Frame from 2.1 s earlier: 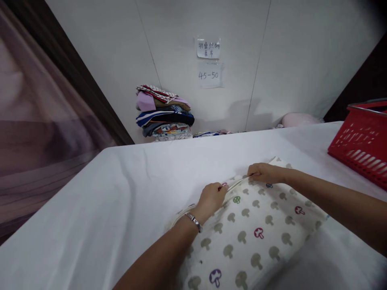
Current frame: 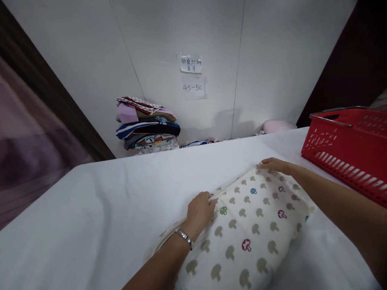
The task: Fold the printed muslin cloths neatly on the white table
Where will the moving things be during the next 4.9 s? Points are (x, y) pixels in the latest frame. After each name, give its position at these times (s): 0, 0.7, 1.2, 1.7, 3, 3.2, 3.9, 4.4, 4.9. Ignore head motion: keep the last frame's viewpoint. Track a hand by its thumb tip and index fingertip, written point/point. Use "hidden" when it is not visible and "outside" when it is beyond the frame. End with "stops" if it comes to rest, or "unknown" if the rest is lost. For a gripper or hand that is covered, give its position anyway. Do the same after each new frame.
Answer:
cream mushroom-print muslin cloth: (239, 231) (239, 231) (238, 230) (234, 217) (231, 207) (230, 206) (230, 207) (234, 207) (232, 210)
left hand: (213, 200)/(212, 201) (214, 202)/(214, 201) (213, 201)/(209, 201) (212, 191)/(207, 191) (213, 187)/(207, 188) (213, 187)/(207, 187) (212, 188)/(206, 188) stops
right hand: (256, 167)/(261, 171) (256, 166)/(258, 169) (258, 167)/(263, 172) (249, 158)/(253, 161) (283, 220)/(281, 207) (285, 221)/(282, 208) (287, 174)/(294, 172) (296, 178)/(295, 171) (257, 162)/(254, 156)

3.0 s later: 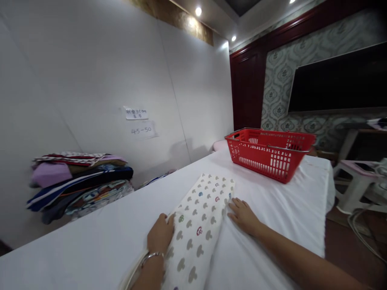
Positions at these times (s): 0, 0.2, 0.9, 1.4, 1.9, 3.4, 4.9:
right hand: (229, 214)/(227, 206) (229, 214)/(227, 206) (226, 179)/(231, 176) (232, 180)/(231, 175) (206, 179)/(204, 175) (207, 179)/(203, 181) (206, 177)/(204, 177)

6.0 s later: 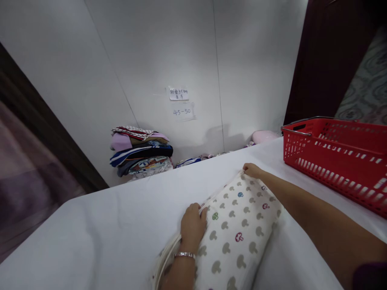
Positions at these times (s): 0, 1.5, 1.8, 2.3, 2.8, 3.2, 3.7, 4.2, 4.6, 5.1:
left hand: (204, 208)/(201, 211) (189, 223)/(189, 228) (188, 224)/(189, 229) (187, 225)/(189, 230) (188, 225)/(189, 230) (188, 225)/(190, 231) (188, 225)/(190, 230) (187, 225)/(189, 231) (187, 227)/(188, 215) (203, 250)/(194, 230)
right hand: (243, 173)/(243, 172) (242, 172)/(242, 173) (243, 172)/(244, 174) (235, 184)/(232, 175) (233, 188)/(232, 178) (225, 193)/(220, 193) (222, 191)/(220, 195) (218, 199)/(213, 191) (220, 199)/(217, 187) (241, 189)/(239, 180)

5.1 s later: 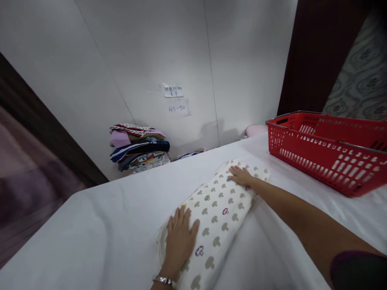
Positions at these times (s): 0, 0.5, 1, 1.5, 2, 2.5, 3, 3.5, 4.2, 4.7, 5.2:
cream mushroom-print muslin cloth: (218, 210) (218, 210) (217, 208) (225, 220) (228, 231) (228, 225) (226, 227) (225, 222) (223, 223) (222, 224) (221, 225)
left hand: (196, 223)/(189, 210) (196, 222)/(189, 210) outside/(213, 256) outside/(212, 272) (187, 287)/(184, 261) (162, 242)/(164, 245) (159, 246)/(161, 246) (158, 244)/(152, 240) (155, 240)/(160, 246) (161, 238)/(163, 246) (157, 238)/(162, 243)
right hand: (230, 176)/(229, 170) (245, 173)/(245, 168) (261, 175)/(266, 177) unknown

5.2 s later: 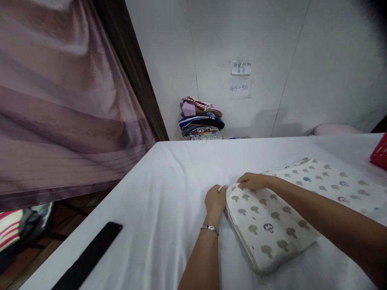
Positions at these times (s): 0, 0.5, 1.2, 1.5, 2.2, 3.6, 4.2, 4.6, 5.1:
left hand: (223, 186)/(225, 192) (227, 183)/(224, 185) (226, 189)/(222, 182) (227, 188)/(224, 182) (226, 189)/(225, 182) (227, 187)/(225, 195) stops
right hand: (240, 187)/(241, 192) (240, 188)/(237, 191) (243, 180)/(237, 180) (246, 183)/(240, 182) (237, 177)/(236, 176) (257, 185)/(252, 181) (271, 241)/(264, 238) (266, 188)/(258, 189) (258, 177)/(255, 180)

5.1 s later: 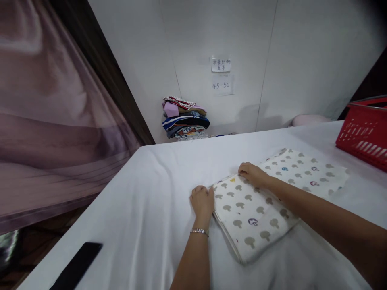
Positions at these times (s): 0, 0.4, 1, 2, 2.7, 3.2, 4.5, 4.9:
left hand: (211, 188)/(210, 195) (210, 188)/(210, 195) (210, 187)/(208, 196) (252, 169)/(250, 170) (250, 171)/(252, 170) (250, 172)/(253, 173) (252, 170)/(254, 173) (253, 173)/(258, 174)
right hand: (242, 173)/(239, 176) (239, 174)/(236, 176) (241, 178)/(235, 172) (274, 157)/(270, 160) (276, 158)/(274, 160) (277, 158)/(274, 160) (276, 158)/(272, 160) (279, 160)/(275, 163)

